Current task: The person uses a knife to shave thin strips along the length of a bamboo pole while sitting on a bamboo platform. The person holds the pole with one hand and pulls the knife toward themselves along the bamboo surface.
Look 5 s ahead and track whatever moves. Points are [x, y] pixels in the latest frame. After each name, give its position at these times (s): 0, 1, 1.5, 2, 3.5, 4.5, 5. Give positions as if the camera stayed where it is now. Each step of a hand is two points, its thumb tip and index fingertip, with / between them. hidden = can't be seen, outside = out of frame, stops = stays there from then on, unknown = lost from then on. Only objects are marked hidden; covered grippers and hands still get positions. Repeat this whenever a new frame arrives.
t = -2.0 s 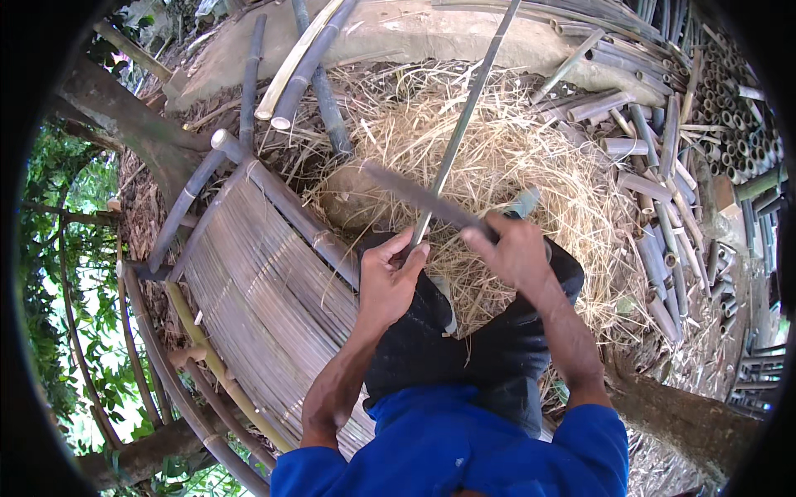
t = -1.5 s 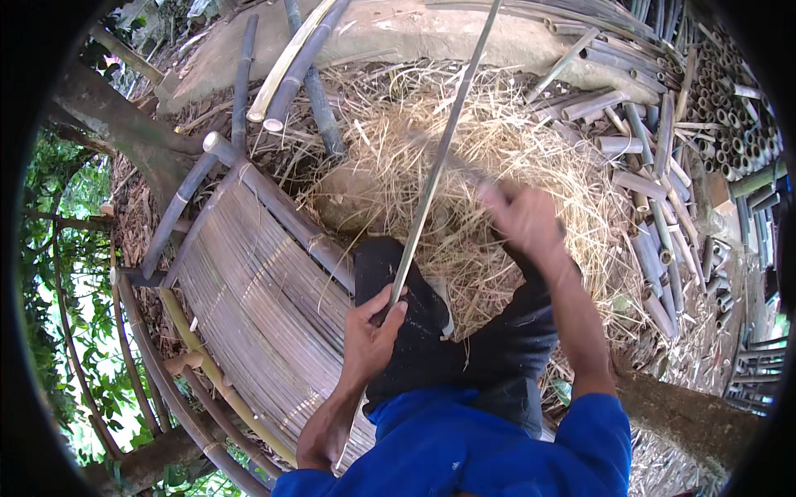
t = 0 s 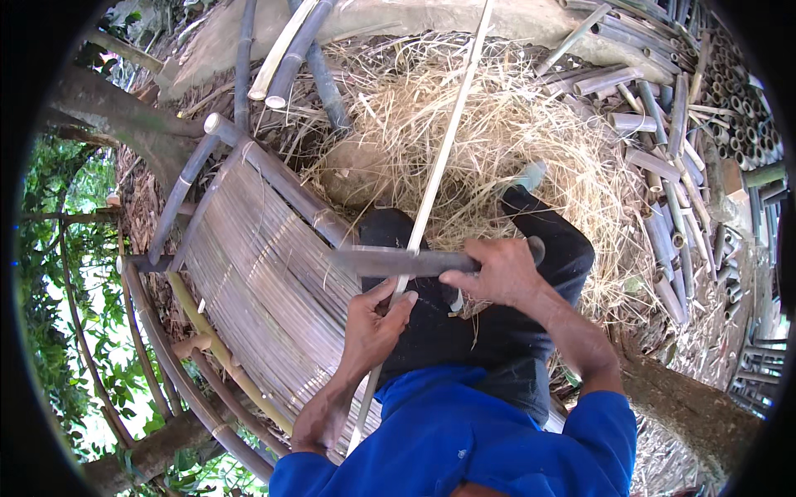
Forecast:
long knife with black handle: [429, 263] [430, 263] [532, 116] [464, 144] [468, 194] [443, 205] [431, 196]
long thin bamboo strip: [419, 230] [408, 248] [426, 276] [417, 239] [422, 242] [400, 221] [391, 245]
left hand: [414, 298]/[416, 285] [407, 297]/[411, 280] [379, 363]/[385, 346] [401, 287]/[403, 275] [384, 337]/[386, 336] [394, 285]/[394, 268] [385, 313]/[387, 300]
right hand: [443, 281]/[472, 263] [448, 281]/[474, 266] [540, 145]/[546, 158] [456, 169]/[462, 185] [479, 227]/[496, 230] [461, 228]/[477, 223] [440, 237]/[469, 231]

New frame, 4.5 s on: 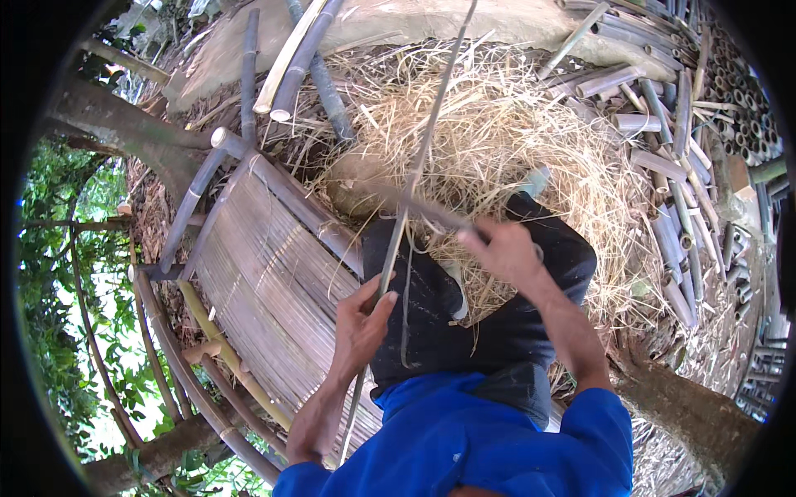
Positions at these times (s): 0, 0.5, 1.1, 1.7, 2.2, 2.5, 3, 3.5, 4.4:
long knife with black handle: [442, 216] [428, 207] [438, 173] [459, 177] [413, 280] [412, 286] [425, 206] [499, 101] [467, 167]
long thin bamboo strip: [398, 234] [389, 257] [389, 288] [400, 254] [398, 260] [390, 259] [396, 279] [417, 303] [409, 289]
left hand: [393, 295]/[393, 279] [384, 322]/[387, 309] [374, 384]/[370, 369] [390, 325]/[395, 312] [395, 321]/[402, 309] [387, 324]/[394, 312] [390, 353]/[398, 344] [379, 402]/[389, 398] [383, 336]/[397, 335]
right hand: [459, 238]/[476, 233] [437, 248]/[468, 241] [463, 184]/[488, 194] [471, 195]/[487, 212] [431, 285]/[454, 263] [428, 261]/[451, 242] [443, 227]/[468, 218] [511, 143]/[523, 124] [473, 204]/[497, 212]

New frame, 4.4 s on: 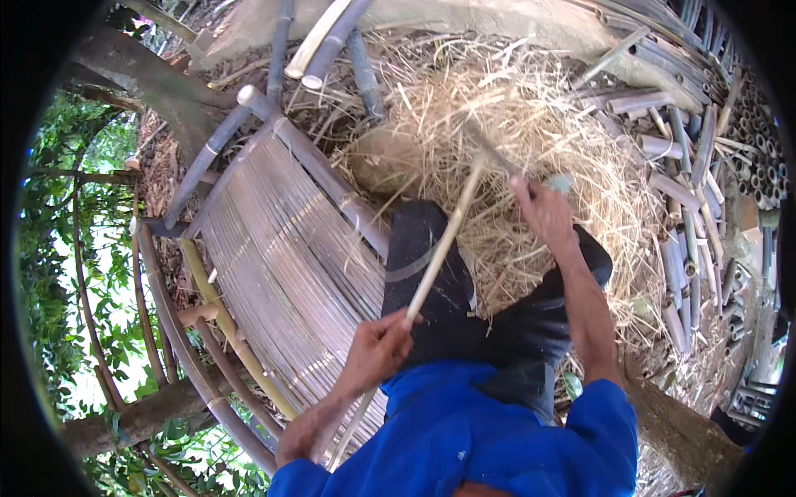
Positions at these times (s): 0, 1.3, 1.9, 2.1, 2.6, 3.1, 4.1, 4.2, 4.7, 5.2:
long knife with black handle: [500, 159] [531, 143] [464, 187] [451, 239] [486, 269] [496, 275] [339, 411] [345, 378] [411, 252] [438, 200]
long thin bamboo strip: [433, 271] [368, 260] [317, 263] [288, 285] [241, 292] [231, 321] [383, 377] [385, 378] [396, 370] [396, 303]
left hand: [402, 316]/[414, 318] [295, 326]/[298, 344] [95, 394]/[110, 399] unknown
right hand: [502, 196]/[522, 207] [504, 142]/[505, 152] [441, 211]/[442, 233] [452, 286]/[457, 284] [485, 307]/[482, 280] [509, 323]/[512, 288] [430, 381]/[440, 368] [436, 358]/[444, 346] [453, 295]/[463, 281] [462, 234]/[471, 223]

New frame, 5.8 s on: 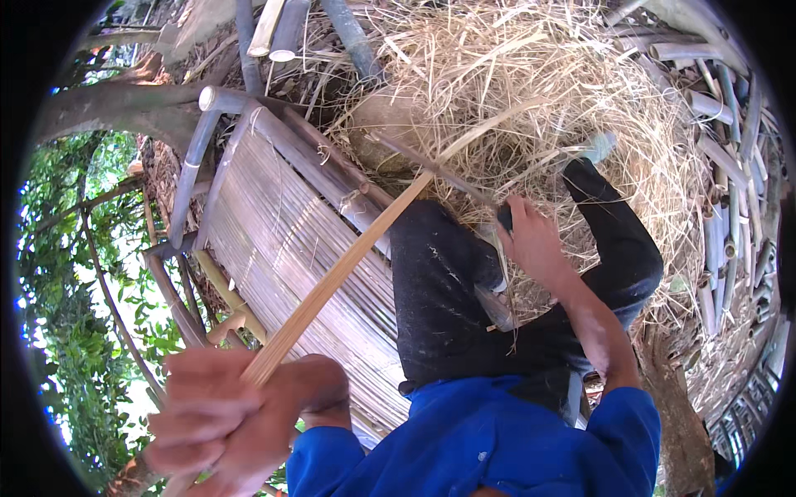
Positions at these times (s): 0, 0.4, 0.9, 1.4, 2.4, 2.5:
long knife with black handle: [463, 186] [391, 224] [297, 293] [371, 196] [372, 157] [372, 156]
long thin bamboo strip: [326, 288] [298, 302] [268, 316] [279, 289] [322, 203] [321, 200]
right hand: [497, 223]/[511, 203] [447, 263]/[458, 234] [384, 299]/[387, 257] [410, 224]/[417, 196] [409, 179]/[421, 164] [410, 177]/[423, 163]

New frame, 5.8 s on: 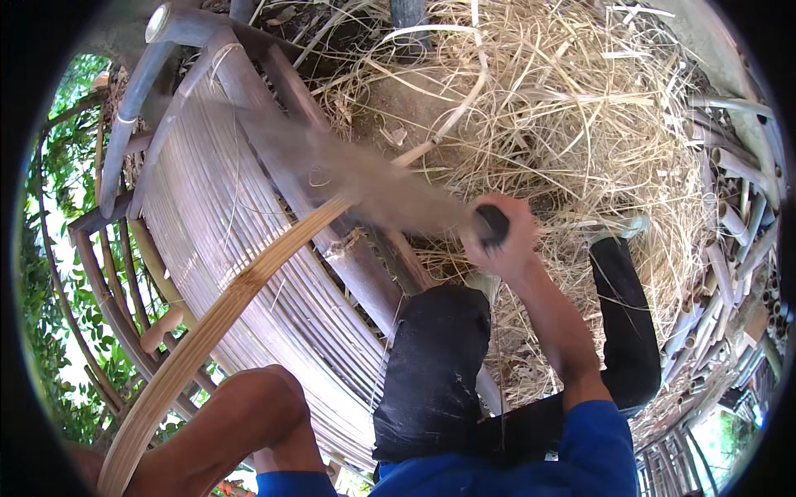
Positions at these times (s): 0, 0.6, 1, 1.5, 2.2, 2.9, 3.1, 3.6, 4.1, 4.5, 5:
long knife with black handle: [392, 193] [460, 153] [478, 226] [328, 305] [431, 174] [414, 266] [277, 431] [345, 276] [429, 191] [450, 149] [585, 183]
long thin bamboo strip: hidden hidden [221, 387] [250, 397] [258, 344] [272, 422] [285, 419] [270, 400] [270, 362] [255, 347] [199, 452]
right hand: [453, 225]/[478, 196] [476, 203]/[493, 187] [479, 265]/[494, 238] [394, 369]/[397, 351] [455, 216]/[464, 205] [439, 307]/[448, 275] [411, 422]/[405, 407] [424, 329]/[434, 316] [449, 233]/[456, 215] [472, 192]/[481, 178] [554, 245]/[577, 240]

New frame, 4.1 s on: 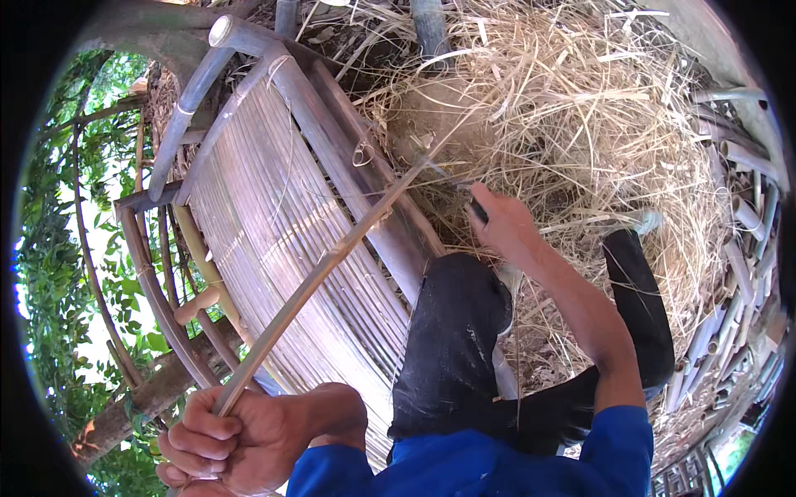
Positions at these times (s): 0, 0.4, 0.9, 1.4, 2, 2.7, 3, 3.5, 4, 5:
long knife with black handle: [448, 178] [467, 148] [570, 153] [662, 225] [581, 187] [554, 185] [561, 184] [566, 182] [393, 269] [405, 275]
long thin bamboo strip: [305, 292] [293, 281] [218, 391] [258, 362] [280, 346] [313, 312] [313, 312] [304, 297] [289, 346] [296, 345]
grey bamboo slat: hidden hidden hidden [263, 494] [263, 494] [297, 403] [289, 400] [276, 399] stops
left hand: outside/[209, 479] [162, 486]/[188, 461] outside unknown
right hand: [466, 214]/[471, 198] [489, 185]/[496, 172] [552, 210]/[573, 207] [632, 247]/[637, 250] [563, 205]/[574, 209] [540, 205]/[553, 205] [553, 202]/[565, 205] [553, 211]/[567, 211] [420, 301]/[428, 271] [422, 294]/[425, 269]

